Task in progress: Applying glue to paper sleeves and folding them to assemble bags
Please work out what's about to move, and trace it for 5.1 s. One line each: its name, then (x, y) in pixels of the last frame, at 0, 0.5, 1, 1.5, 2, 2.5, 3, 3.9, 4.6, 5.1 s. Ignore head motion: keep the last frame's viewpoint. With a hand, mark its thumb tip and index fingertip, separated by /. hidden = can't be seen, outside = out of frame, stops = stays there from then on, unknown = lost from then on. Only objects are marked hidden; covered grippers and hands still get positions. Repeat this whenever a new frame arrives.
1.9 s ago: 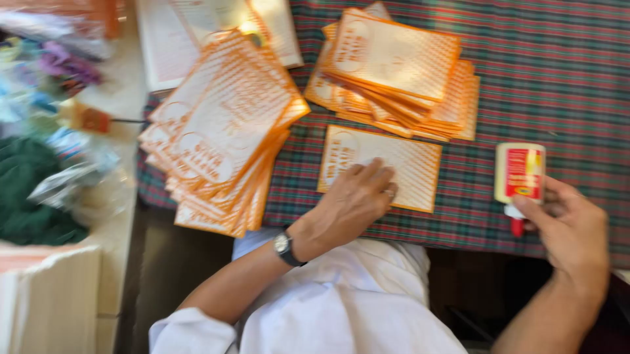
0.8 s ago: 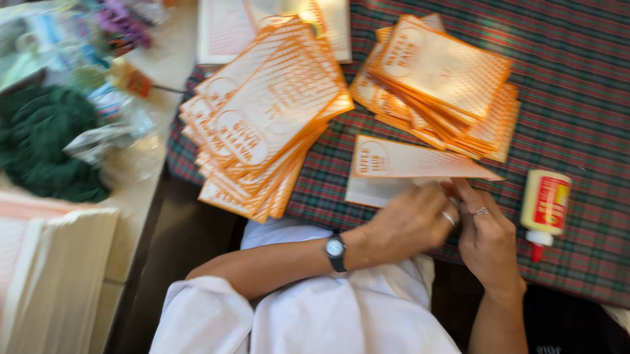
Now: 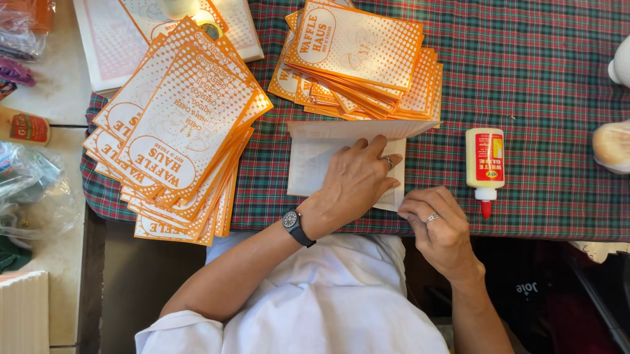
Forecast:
white glue bottle with red nozzle: (485, 162) (485, 162) (485, 162) (485, 162) (485, 162) (485, 161) (497, 153) (464, 138) (488, 198) (442, 198)
orange and white Waffle Haus paper sleeve: (349, 159) (356, 133) (353, 129) stops
left hand: (396, 181)/(393, 163) (393, 188)/(397, 138) (383, 216)/(401, 131) (384, 216)/(400, 132) (384, 214)/(401, 129) (385, 216)/(407, 130) (387, 206)/(389, 144) (378, 228)/(385, 140) (386, 205)/(388, 142) (364, 195)/(383, 147)
right hand: (398, 208)/(398, 208) (413, 193)/(408, 190) (397, 214)/(407, 190) (400, 216)/(414, 182) (385, 268)/(392, 216) (484, 170)/(515, 145) (493, 162)/(510, 143) (458, 148)/(476, 131) (484, 207)/(499, 196) (436, 210)/(455, 198)

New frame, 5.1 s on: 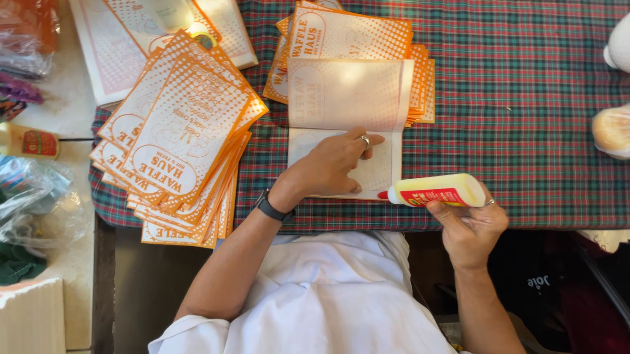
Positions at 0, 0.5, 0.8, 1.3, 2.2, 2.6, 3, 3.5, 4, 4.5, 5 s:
white glue bottle with red nozzle: (438, 192) (346, 189) (382, 168) (473, 137) stops
orange and white Waffle Haus paper sleeve: (346, 129) (348, 127) (348, 127) (344, 128) (352, 160) stops
left hand: (361, 193)/(378, 145) (371, 132)/(370, 155) (369, 130)/(367, 151) (384, 141)/(381, 127) (345, 197)/(349, 191) (328, 194)/(330, 189) (326, 191)/(328, 185) (313, 189)/(320, 181) (307, 184)/(314, 177) (307, 188)/(316, 181) (311, 193)/(317, 184)
right hand: (433, 204)/(452, 192) (346, 198)/(360, 187) (384, 183)/(398, 164) (479, 127)/(495, 110) (437, 174)/(440, 175) (393, 192)/(386, 195) stops

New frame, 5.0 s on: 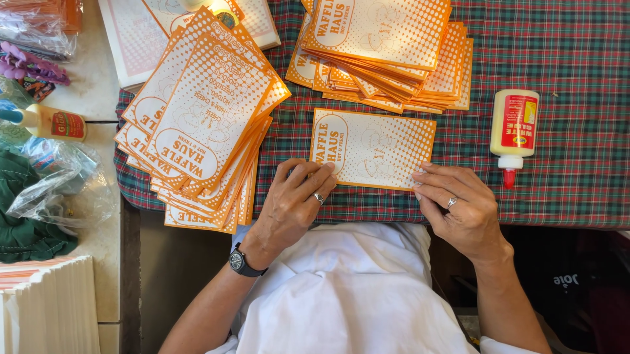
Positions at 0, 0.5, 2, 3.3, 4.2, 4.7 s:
orange and white Waffle Haus paper sleeve: (372, 149) (372, 150) (367, 155) (199, 94) stops
orange and white Waffle Haus paper sleeve: (378, 26) (378, 26) (378, 26) (374, 151) stops
left hand: (332, 184)/(339, 175) (344, 195)/(344, 182) (398, 207)/(369, 128) (374, 187)/(374, 151) (420, 155)/(426, 145) (419, 203)/(427, 145)
right hand: (417, 185)/(414, 190) (416, 183)/(418, 149) (431, 99)/(440, 79) (453, 173)/(439, 156) (428, 192)/(430, 181) (448, 177)/(443, 172)

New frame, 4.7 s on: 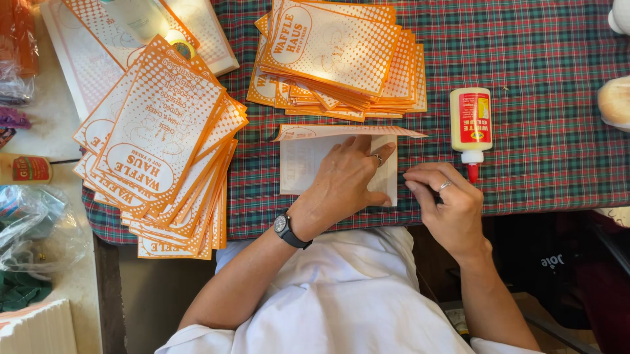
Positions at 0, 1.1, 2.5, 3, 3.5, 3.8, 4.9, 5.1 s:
white glue bottle with red nozzle: (471, 123) (477, 123) (458, 176) (464, 181) (397, 186) (340, 192) (477, 129) (477, 129)
orange and white Waffle Haus paper sleeve: (342, 159) (341, 156) (339, 142) (340, 142) (339, 128) (338, 127) (340, 128) (341, 151)
left hand: (389, 206)/(390, 149) (381, 190)/(375, 153) (380, 217)/(373, 143) (378, 194)/(375, 137) (366, 160)/(353, 157) (356, 122)/(361, 145) (384, 169)/(371, 165) (388, 186)/(382, 180)
right hand: (410, 179)/(404, 175) (461, 136)/(474, 116) (445, 189)/(463, 169) (449, 190)/(472, 169) (386, 199)/(408, 185) (322, 206)/(338, 187) (424, 115)/(426, 65) (425, 117)/(417, 72)

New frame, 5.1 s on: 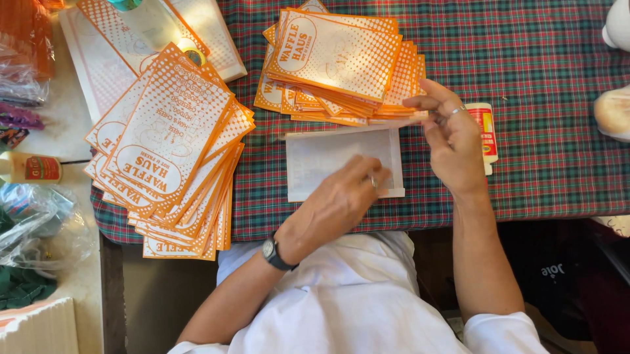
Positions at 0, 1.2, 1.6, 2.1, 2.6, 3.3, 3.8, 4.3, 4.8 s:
orange and white Waffle Haus paper sleeve: (346, 155) (344, 162) (344, 161) (343, 162) (344, 161) (342, 164) (347, 160) (315, 176) (165, 138)
orange and white Waffle Haus paper sleeve: (336, 55) (336, 55) (336, 55) (336, 55) (336, 55) (336, 55) (336, 55) (335, 112) (348, 165)
left hand: (392, 190)/(386, 184) (312, 197)/(320, 191) (314, 195)/(317, 192) (313, 196)/(318, 193) (324, 205)/(307, 201) (295, 159)/(297, 133) (369, 211)/(342, 145) (242, 190)/(244, 194) (211, 139)/(219, 118)
right hand: (428, 124)/(420, 81) (389, 192)/(383, 194) (387, 192)/(384, 194) (389, 185)/(385, 184) (394, 196)/(389, 133) (392, 197)/(388, 137) (384, 122)/(397, 112) (399, 144)/(373, 136) (468, 155)/(498, 124)

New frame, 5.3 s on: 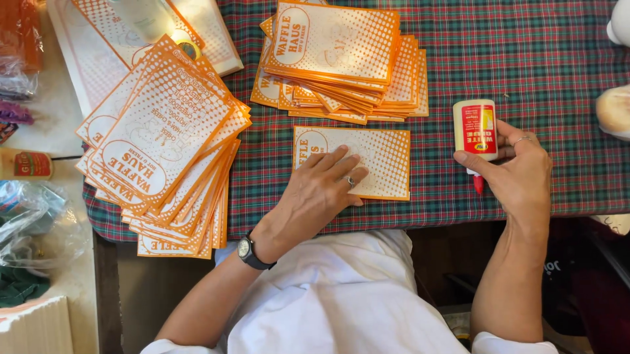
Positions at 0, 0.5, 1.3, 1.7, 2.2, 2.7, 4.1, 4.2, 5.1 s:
white glue bottle with red nozzle: (475, 133) (478, 135) (478, 135) (478, 135) (478, 135) (475, 136) (465, 173) (469, 182) (443, 186)
orange and white Waffle Haus paper sleeve: (351, 163) (355, 165) (352, 163) (354, 165) (355, 164) (354, 157) (345, 132) stops
left hand: (363, 201)/(365, 171) (359, 156)/(353, 162) (392, 171)/(398, 165) (396, 208)/(400, 160) (396, 214)/(403, 158) (392, 187)/(390, 147) (385, 220)/(378, 147) (387, 219)/(378, 146) (357, 198)/(378, 148)
right hand: (458, 155)/(497, 121) (455, 163)/(465, 155) (397, 203)/(399, 203) (412, 187)/(414, 180) (406, 196)/(413, 180) (474, 147)/(501, 122) (458, 180)/(479, 162) (461, 191)/(477, 174) (435, 194)/(456, 183)

